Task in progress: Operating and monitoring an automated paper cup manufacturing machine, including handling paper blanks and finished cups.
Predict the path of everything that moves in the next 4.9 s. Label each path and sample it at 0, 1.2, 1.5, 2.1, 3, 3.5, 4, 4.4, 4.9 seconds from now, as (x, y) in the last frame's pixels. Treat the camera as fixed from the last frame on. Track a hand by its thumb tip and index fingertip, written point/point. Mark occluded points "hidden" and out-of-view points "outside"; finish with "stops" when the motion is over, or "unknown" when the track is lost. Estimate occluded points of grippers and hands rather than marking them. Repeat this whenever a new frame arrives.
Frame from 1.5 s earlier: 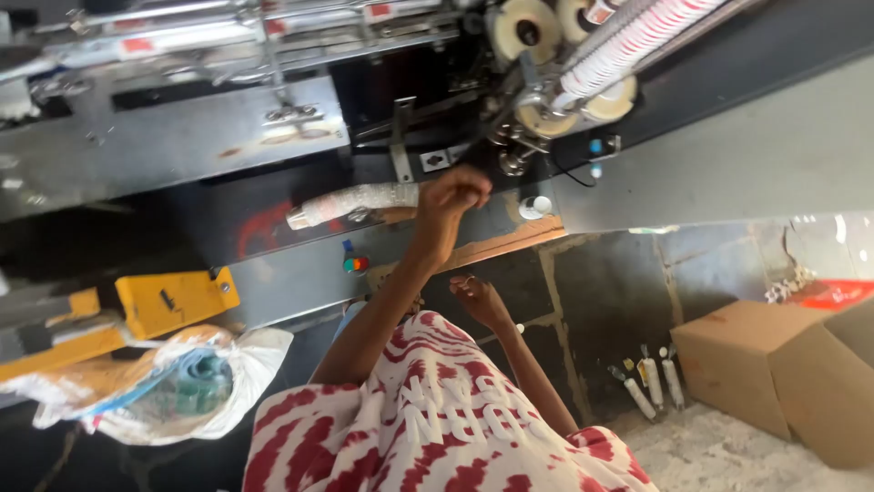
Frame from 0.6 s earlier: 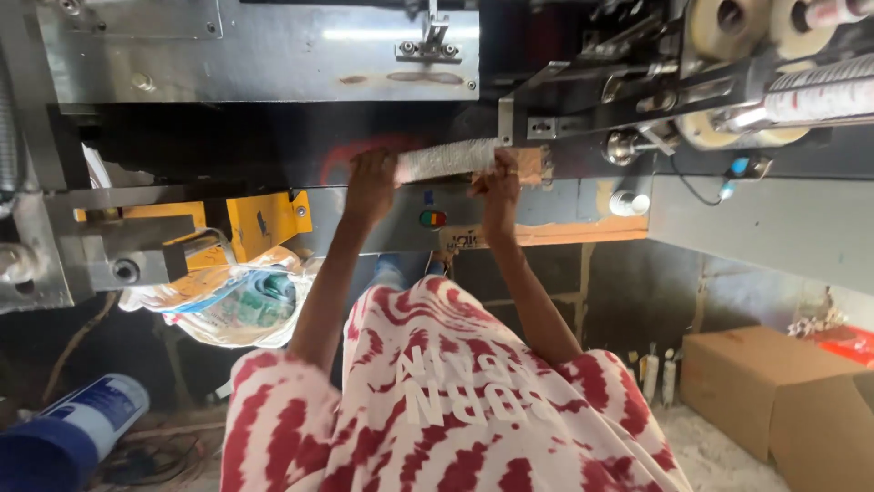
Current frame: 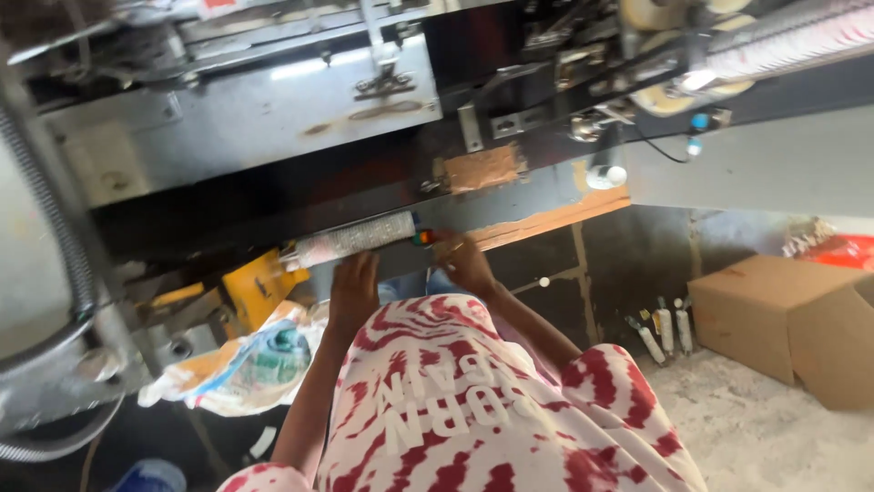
stack of nested paper cups with dense dark rims: (355, 239) (330, 229) stops
tall stack of red and white paper cups: (785, 46) (785, 46) (785, 46) (651, 142) (517, 239) (550, 198) (542, 179) (505, 182) (504, 197)
left hand: (373, 276)/(375, 257) (434, 267)/(432, 259) (426, 270)/(425, 260) (447, 288)/(445, 271) (543, 204)/(579, 191) (511, 284)/(502, 226) (475, 253)/(484, 211) (446, 253)/(440, 210) (446, 259)/(436, 217)
right hand: (437, 257)/(438, 238) outside outside outside (682, 198)/(646, 123) (632, 185)/(643, 102) (506, 240)/(517, 192) (471, 240)/(483, 184) (536, 215)/(546, 155)

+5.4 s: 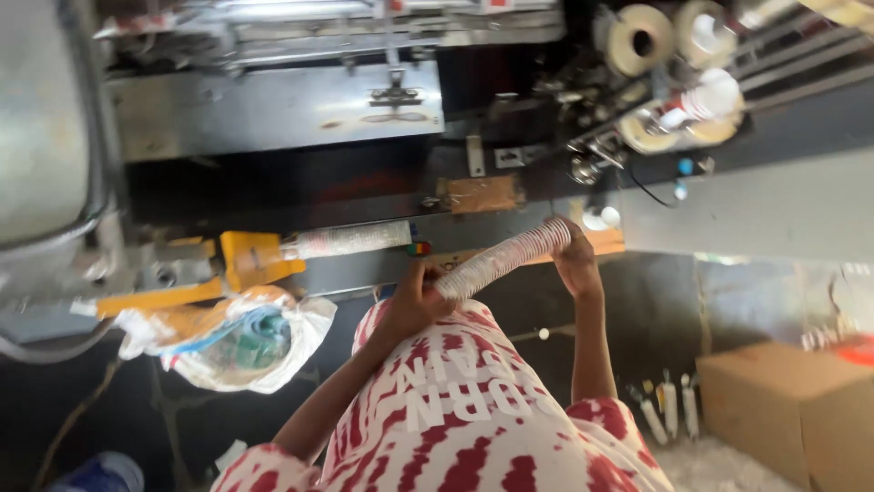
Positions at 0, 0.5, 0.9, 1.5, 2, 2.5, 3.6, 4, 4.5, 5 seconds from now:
tall stack of red and white paper cups: (505, 257) (522, 243) (512, 245) (510, 243) (567, 236) (560, 229) (549, 232) stops
left hand: (458, 306)/(440, 268) (530, 264)/(528, 227) (435, 277)/(426, 254) (426, 285)/(430, 258) (430, 288)/(424, 259) (437, 287)/(421, 258) (432, 285)/(430, 259) (436, 287)/(428, 258) (366, 240)/(376, 240) (203, 81)/(213, 83)
right hand: (566, 231)/(551, 216) (508, 266)/(521, 222) (491, 257)/(501, 232) (491, 256)/(501, 229) (527, 251)/(543, 220) (532, 237)/(550, 220) (497, 312)/(496, 310) (469, 303)/(469, 299) (439, 293)/(437, 288) (432, 281)/(430, 274)

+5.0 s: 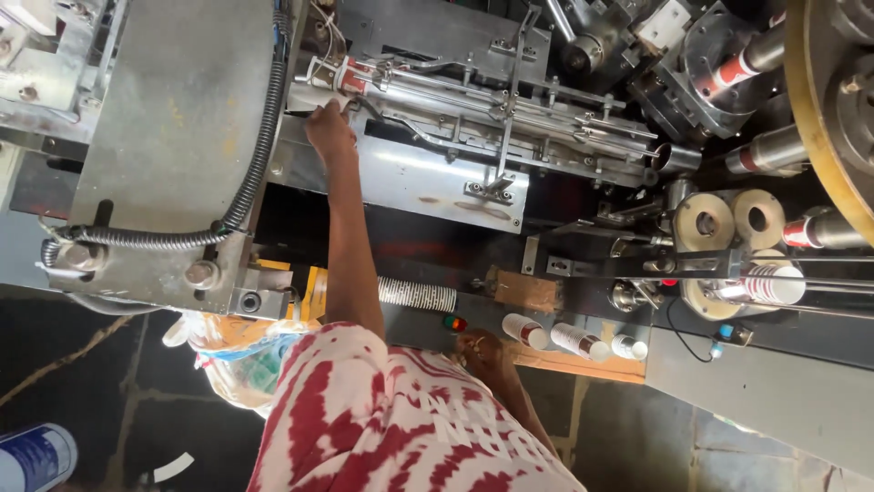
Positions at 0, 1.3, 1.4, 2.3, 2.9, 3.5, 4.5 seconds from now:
left hand: (334, 99)/(340, 102) (320, 119)/(329, 126) (320, 111)/(336, 124) (380, 182)/(376, 171) (345, 91)/(333, 102) (336, 101)/(335, 101) (401, 210)/(402, 216)
right hand: (463, 344)/(462, 337) (481, 280)/(472, 294) (482, 281)/(472, 294) (477, 279)/(515, 232) (473, 283)/(504, 239) (470, 281)/(499, 238) (484, 281)/(480, 275)

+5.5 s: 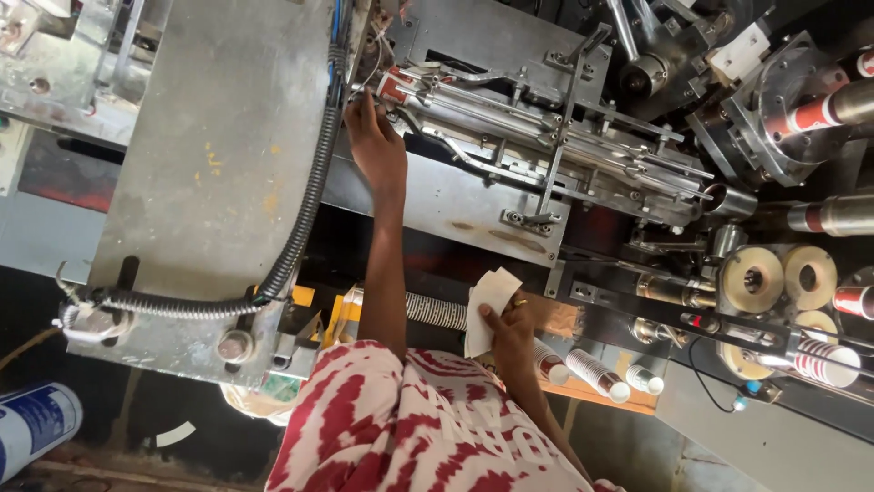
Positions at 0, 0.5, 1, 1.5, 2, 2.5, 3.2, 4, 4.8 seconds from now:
bunch of flat white paper cup blanks: (489, 305) (486, 303) (483, 296) (481, 295) (490, 304) (487, 305) (480, 300) (485, 293) (446, 213)
red printed paper cup blank: (395, 86) (389, 89) (397, 78) (395, 79) (375, 77) (383, 67) (378, 70) hidden hidden
left hand: (380, 110)/(370, 87) (374, 97)/(373, 103) (387, 87)/(390, 97) (383, 88)/(388, 101) (362, 78)/(367, 87) (372, 77)/(375, 90) (363, 87)/(370, 91) (460, 307)/(467, 297) (437, 196)/(434, 195)
right hand: (485, 306)/(495, 288) (481, 305)/(492, 291) (477, 298)/(485, 287) (474, 296)/(483, 284) (486, 310)/(491, 319) (480, 309)/(491, 299) (473, 302)/(484, 298) (488, 291)/(496, 265) (520, 48)/(509, 34)

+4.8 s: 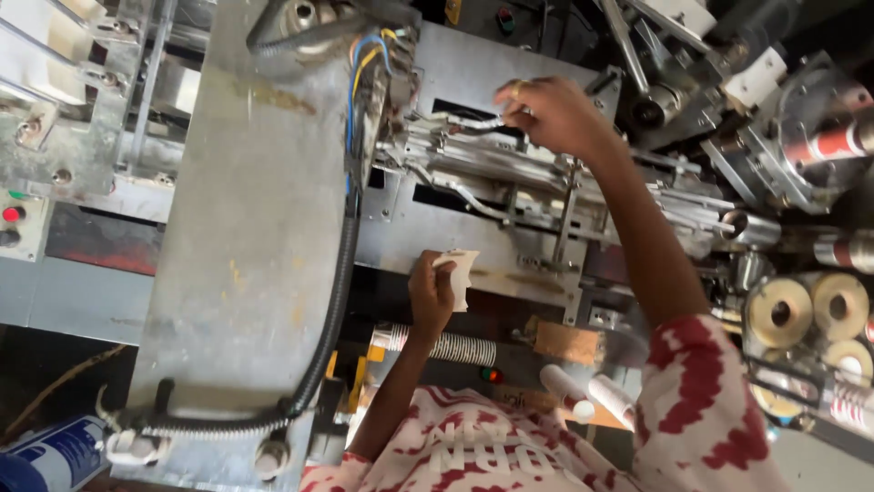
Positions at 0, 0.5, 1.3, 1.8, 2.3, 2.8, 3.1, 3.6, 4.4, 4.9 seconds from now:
right hand: (517, 112)/(503, 100) (440, 109)/(418, 92) (432, 111)/(404, 84) (420, 114)/(396, 80) (443, 130)/(424, 105) (439, 124)/(412, 104) (437, 123)/(421, 98) (438, 120)/(438, 111) (424, 76)/(422, 60) (415, 116)/(401, 90)

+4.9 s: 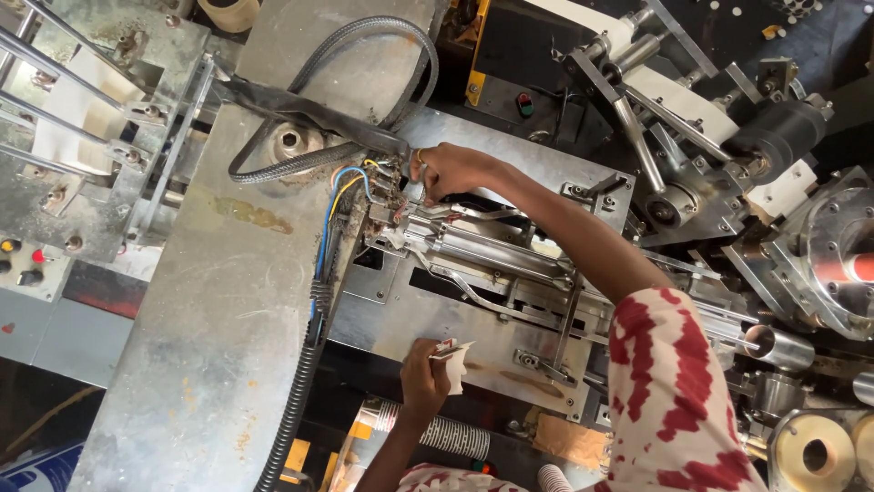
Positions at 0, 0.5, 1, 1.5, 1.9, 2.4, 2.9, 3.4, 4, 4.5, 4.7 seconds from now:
bunch of flat white paper cup blanks: (455, 365) (455, 365) (457, 366) (451, 366) (453, 363) (462, 365) (582, 215) hidden hidden hidden hidden
torn white paper blank: (414, 193) (414, 191) (416, 190) (467, 120) hidden hidden hidden hidden hidden hidden hidden
left hand: (442, 350)/(438, 345) (443, 350)/(439, 346) (445, 350)/(443, 344) (440, 351)/(435, 346) (442, 350)/(436, 345) (442, 338)/(440, 322) (445, 351)/(449, 336) (468, 361)/(474, 349) (469, 358)/(473, 345) (427, 319)/(425, 309) (429, 317)/(430, 312)
right hand: (426, 205)/(416, 179) (432, 202)/(418, 184) (429, 200)/(421, 169) (504, 108)/(499, 93) (502, 131)/(498, 136) (462, 398)/(441, 320) (523, 328)/(511, 313) (485, 331)/(482, 292) (489, 327)/(480, 283) (490, 322)/(490, 292) (492, 315)/(492, 286)

